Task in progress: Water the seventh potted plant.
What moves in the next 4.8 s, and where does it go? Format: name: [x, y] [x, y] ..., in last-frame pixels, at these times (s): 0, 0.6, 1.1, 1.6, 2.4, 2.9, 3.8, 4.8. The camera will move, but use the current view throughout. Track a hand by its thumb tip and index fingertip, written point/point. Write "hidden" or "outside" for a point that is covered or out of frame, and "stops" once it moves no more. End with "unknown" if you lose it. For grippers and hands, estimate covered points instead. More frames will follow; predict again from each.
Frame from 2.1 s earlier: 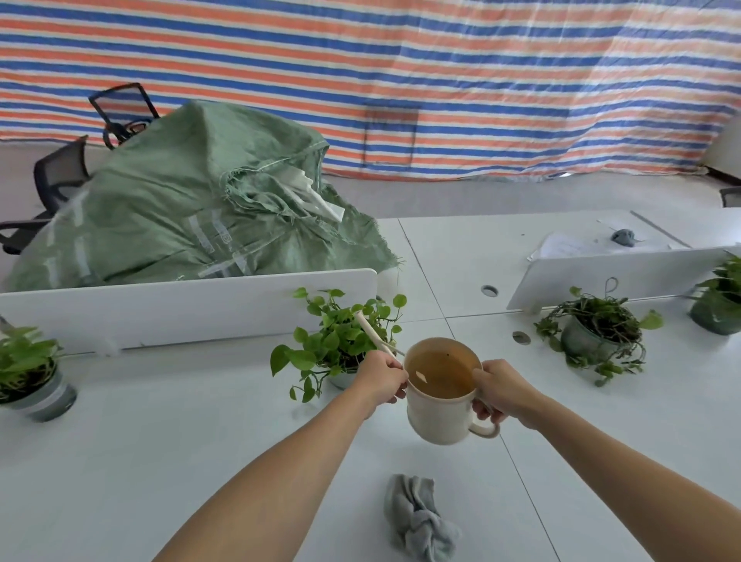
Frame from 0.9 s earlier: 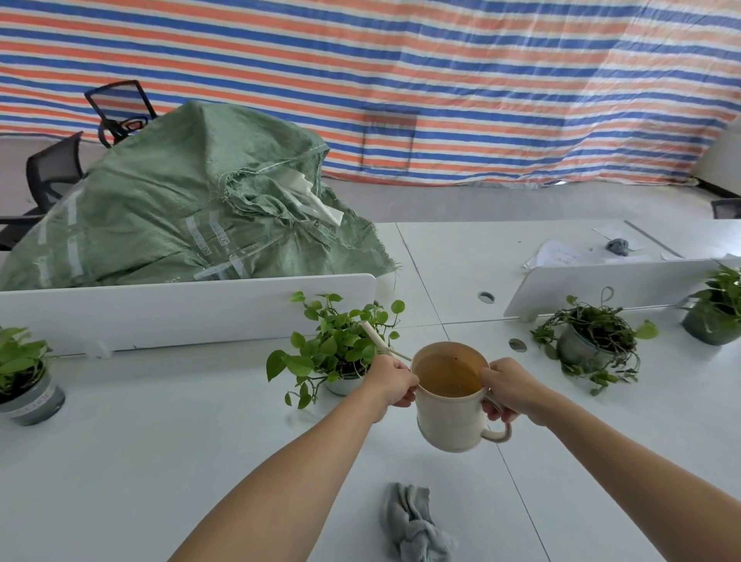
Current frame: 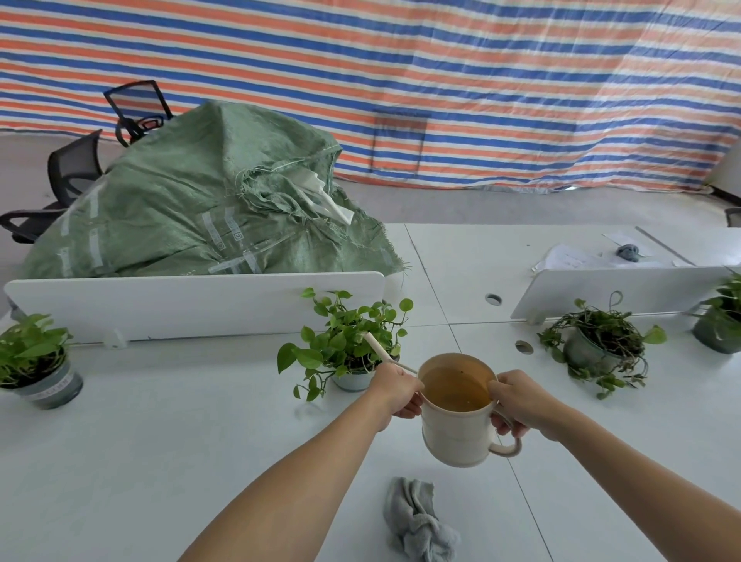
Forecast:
beige watering can: [456, 409] [453, 388] [459, 392] [460, 401] [455, 388] [451, 398] [453, 397] [348, 435]
left hand: [420, 385]/[420, 390] [418, 366]/[417, 367] [423, 372]/[423, 374] [421, 380]/[422, 382] [417, 368]/[417, 369] [416, 381]/[419, 380] [412, 384]/[417, 382] [317, 422]/[306, 418]
right hand: [494, 389]/[490, 412] [493, 368]/[487, 387] [497, 375]/[491, 394] [499, 382]/[495, 402] [493, 367]/[490, 386] [491, 386]/[482, 402] [490, 378]/[485, 397] [377, 435]/[374, 424]

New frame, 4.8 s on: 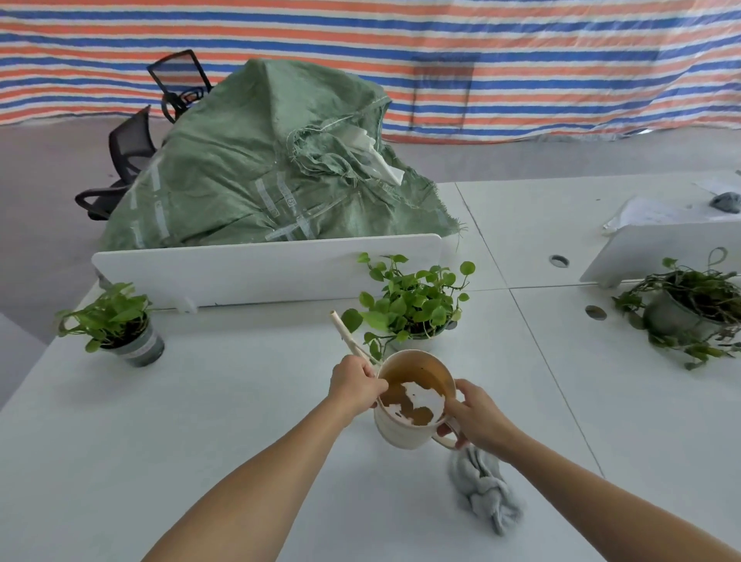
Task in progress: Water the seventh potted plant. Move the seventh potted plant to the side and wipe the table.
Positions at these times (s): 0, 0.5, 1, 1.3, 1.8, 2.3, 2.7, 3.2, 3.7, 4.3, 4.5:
beige watering can: [412, 400] [332, 428] [321, 429] [321, 429] [321, 429] [321, 429] [321, 429] [317, 429] [235, 457] [187, 462] [187, 462]
leafy pothos in a teal pot: [413, 307] [413, 307] [413, 307] [413, 307] [356, 303] [256, 309] [251, 310] stops
left hand: [382, 386]/[372, 382] [296, 427]/[287, 424] [300, 357]/[305, 368] [346, 309]/[355, 317] [315, 298]/[322, 310] [215, 307]/[220, 317] [215, 299]/[207, 298] [279, 411]/[280, 409] [185, 442]/[189, 436] [161, 406]/[161, 412] [240, 412]/[236, 422]
right hand: [444, 401]/[439, 390] [360, 428]/[356, 414] [419, 368]/[412, 375] [457, 329]/[448, 326] [403, 339]/[383, 319] [306, 330]/[291, 315] [318, 335]/[315, 342] [341, 413]/[335, 429] [260, 442]/[249, 454] [265, 440]/[264, 445] [357, 443]/[353, 467]

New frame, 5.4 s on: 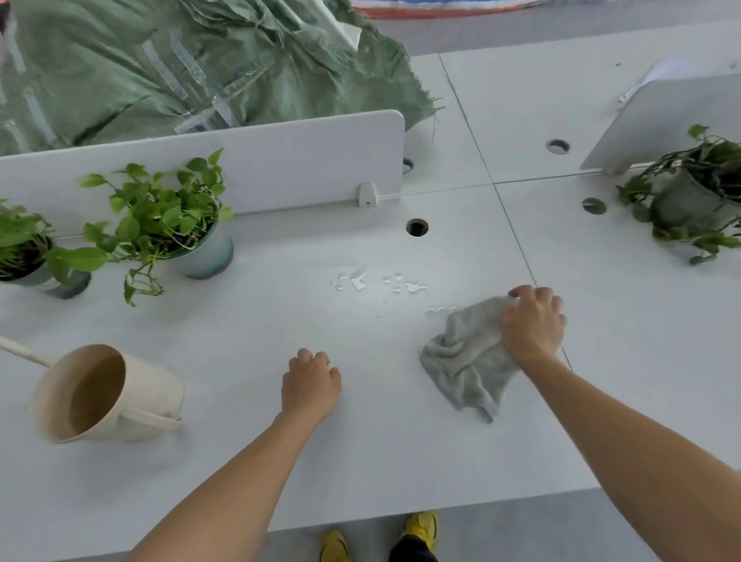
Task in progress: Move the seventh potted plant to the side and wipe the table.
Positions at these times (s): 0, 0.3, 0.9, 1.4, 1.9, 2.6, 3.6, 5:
grey cloth: [477, 353] [464, 375] [467, 310] [470, 297] [464, 271] [387, 254] [319, 234] [349, 280]
left hand: [330, 363]/[325, 365] [326, 353]/[307, 337] [327, 342]/[289, 313] [332, 353]/[286, 295] [333, 352]/[286, 291] [329, 351]/[287, 290] [292, 342]/[242, 292] [225, 463]/[219, 428]
right hand: [518, 309]/[517, 296] [468, 374]/[469, 366] [461, 302]/[463, 279] [453, 300]/[452, 274] [428, 275]/[432, 262] [370, 257]/[367, 238] [299, 233]/[298, 211] [304, 285]/[319, 263]

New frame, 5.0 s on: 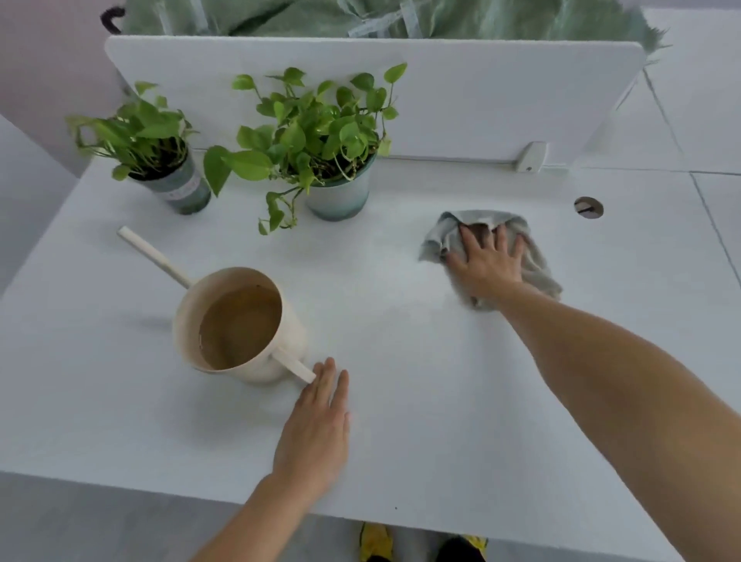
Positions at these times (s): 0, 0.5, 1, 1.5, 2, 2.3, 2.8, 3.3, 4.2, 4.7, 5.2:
grey cloth: [486, 255] [458, 302] [493, 405] [513, 440] [604, 393] [667, 258] [590, 305] [524, 231] [507, 296] [435, 404] [423, 387]
left hand: [344, 432]/[338, 390] [314, 415]/[318, 372] [290, 420]/[309, 394] [336, 416]/[340, 384] [475, 306]/[457, 277] [504, 277]/[466, 261] [500, 272]/[466, 259] [406, 278]/[378, 263] [401, 284]/[383, 260] [341, 263]/[349, 273] [233, 141]/[234, 189]
right hand: [450, 250]/[464, 227] [425, 300]/[435, 274] [463, 418]/[480, 370] [507, 473]/[511, 415] [602, 419]/[592, 370] [653, 251]/[658, 222] [577, 325]/[552, 313] [491, 224]/[487, 206] [484, 313]/[486, 283] [402, 441]/[381, 412] [364, 261]/[363, 279]

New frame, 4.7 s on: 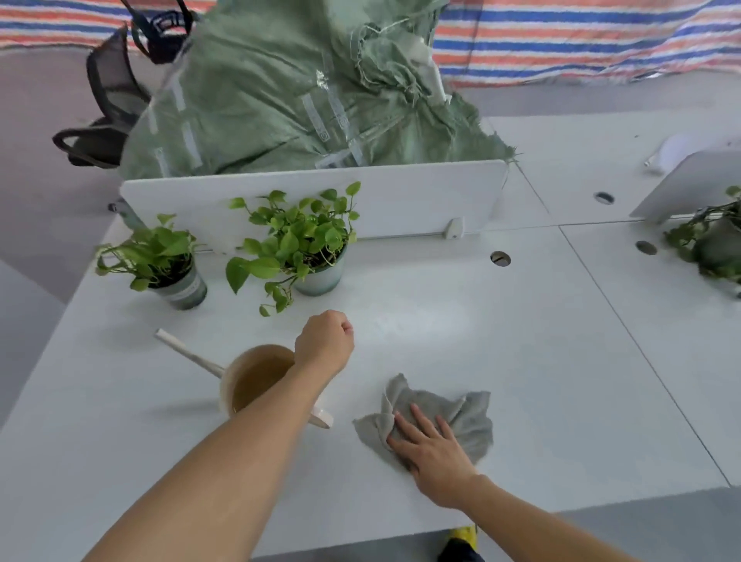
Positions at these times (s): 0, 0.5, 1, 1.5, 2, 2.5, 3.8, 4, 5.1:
beige watering can: [257, 380] [257, 380] [257, 380] [257, 380] [257, 380] [257, 380] [226, 393] [200, 389] [170, 389]
leafy pothos in a teal pot: [306, 247] [306, 247] [307, 241] [356, 264] [456, 259] [482, 254] stops
grey cloth: [425, 426] [413, 414] [413, 414] [413, 414] [413, 414] [413, 414] [413, 414] [413, 414] [383, 402]
left hand: [340, 326]/[346, 332] [256, 252]/[261, 286] [216, 231]/[222, 249] [299, 231]/[301, 242] [424, 247]/[424, 247] [428, 242]/[432, 245] [189, 330]/[192, 353] [170, 323]/[171, 346] [263, 346]/[260, 333]
right hand: [407, 459]/[385, 441] [354, 322]/[354, 335] [319, 267]/[316, 274] [387, 259]/[389, 269] [497, 248]/[499, 258] [539, 247]/[533, 261] [244, 403]/[250, 426] [210, 402]/[214, 426] [340, 406]/[342, 382]

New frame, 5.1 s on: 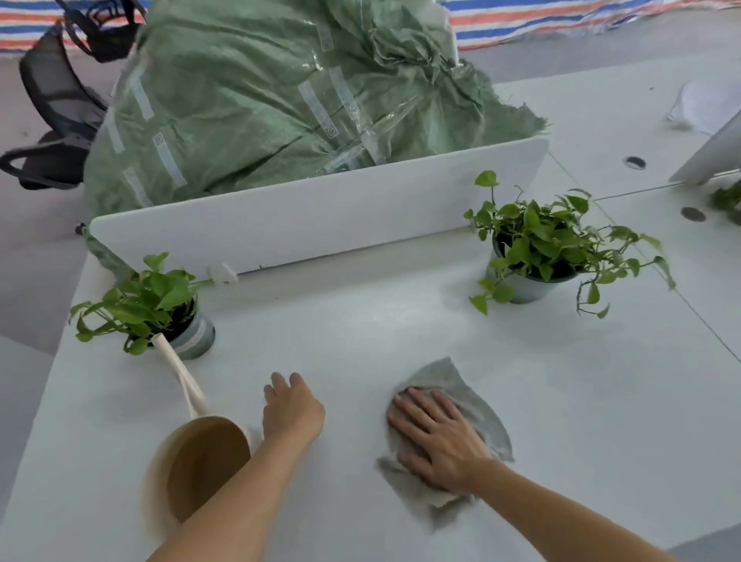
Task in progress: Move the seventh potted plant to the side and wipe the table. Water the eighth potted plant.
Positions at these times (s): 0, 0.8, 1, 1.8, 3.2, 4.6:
beige watering can: [197, 475] [197, 475] [197, 475] [197, 475] [197, 475] [239, 382]
grey cloth: [446, 435] [402, 295] [339, 300] [399, 314] outside outside
left hand: [304, 396]/[296, 380] [316, 388]/[292, 384] [316, 384]/[293, 379] [314, 387]/[287, 375] outside [161, 365]/[188, 375]
right hand: [404, 452]/[397, 419] [355, 287]/[371, 266] [305, 306]/[297, 282] [360, 326]/[360, 297] [279, 549]/outside [273, 382]/[264, 393]

